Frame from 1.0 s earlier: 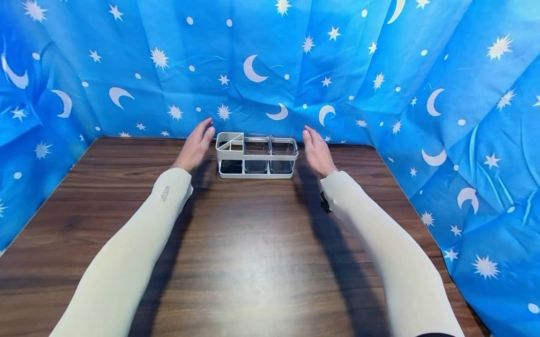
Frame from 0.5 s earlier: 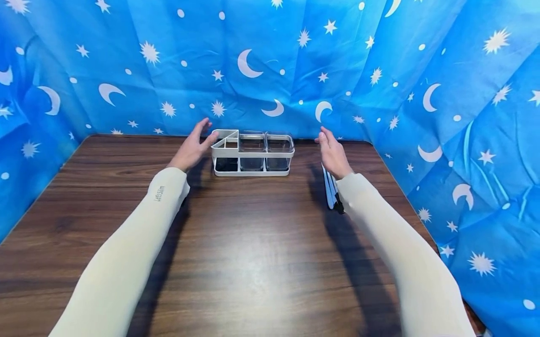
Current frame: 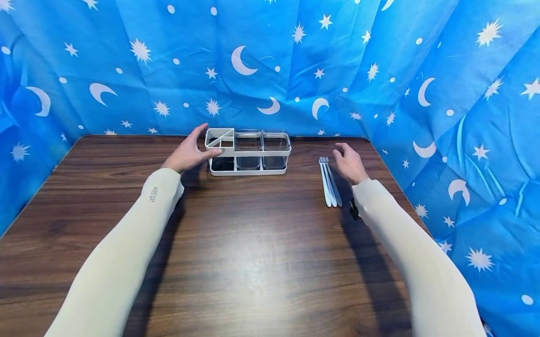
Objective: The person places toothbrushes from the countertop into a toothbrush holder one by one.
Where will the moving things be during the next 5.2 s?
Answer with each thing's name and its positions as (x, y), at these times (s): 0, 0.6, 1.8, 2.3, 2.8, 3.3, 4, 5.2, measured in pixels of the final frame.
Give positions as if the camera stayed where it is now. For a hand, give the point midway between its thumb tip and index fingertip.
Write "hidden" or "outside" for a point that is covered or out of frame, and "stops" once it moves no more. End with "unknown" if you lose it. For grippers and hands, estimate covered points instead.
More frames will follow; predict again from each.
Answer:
gray toothbrush: (335, 183) (335, 183) (336, 183) (337, 177) (336, 155) (322, 137) (301, 117) (252, 113)
right hand: (333, 147) (335, 170) (331, 177) (333, 173) (334, 148) (320, 132) (299, 113) (247, 111)

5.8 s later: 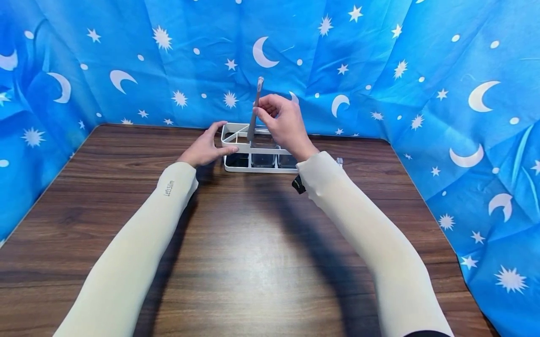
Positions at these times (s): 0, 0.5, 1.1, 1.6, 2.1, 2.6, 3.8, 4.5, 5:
gray toothbrush: (255, 110) (246, 115) (244, 126) (241, 133) (240, 137) stops
right hand: (250, 107) (241, 112) (238, 122) (236, 129) (234, 135) (234, 137) (280, 130) (320, 135) (334, 144)

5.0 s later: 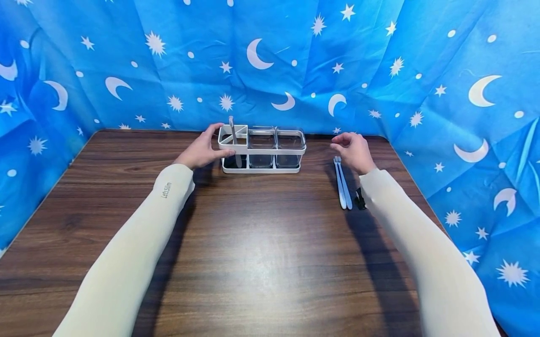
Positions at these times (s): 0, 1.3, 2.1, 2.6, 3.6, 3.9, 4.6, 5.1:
pale lavender toothbrush: (344, 183) (344, 183) (346, 184) (346, 183) (349, 152) (340, 142) (318, 125) (307, 119)
right hand: (330, 143) (343, 168) (340, 172) (341, 172) (347, 141) (339, 131) (319, 115) (309, 108)

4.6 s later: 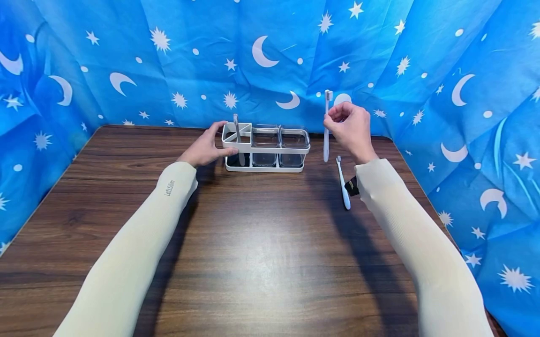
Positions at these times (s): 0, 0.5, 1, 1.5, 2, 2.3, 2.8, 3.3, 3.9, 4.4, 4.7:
pale lavender toothbrush: (327, 126) (316, 119) (293, 111) (263, 109) (251, 109) (248, 110) (246, 122) (245, 132) (245, 138) stops
right hand: (324, 114) (315, 107) (291, 100) (261, 100) (250, 99) (245, 101) (242, 113) (240, 123) (240, 130) stops

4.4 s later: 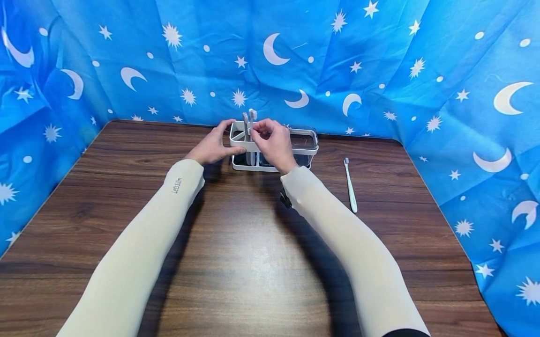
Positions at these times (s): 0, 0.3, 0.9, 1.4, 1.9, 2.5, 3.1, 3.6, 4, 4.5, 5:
right hand: (248, 130) (247, 132) (258, 128) (273, 127) (289, 128) (304, 130) (318, 133) (326, 139) (331, 145) (339, 157) (344, 166)

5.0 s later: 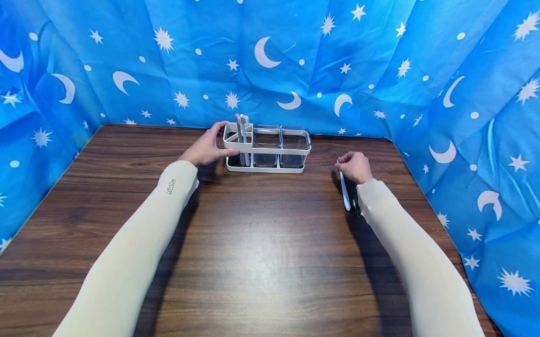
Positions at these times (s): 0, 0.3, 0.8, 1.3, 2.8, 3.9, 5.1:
pale mint toothbrush: (343, 185) (343, 185) (344, 186) (342, 187) (343, 154) (315, 123) (268, 111)
right hand: (336, 164) (337, 168) (338, 172) (338, 173) (340, 130) (315, 102) (270, 98)

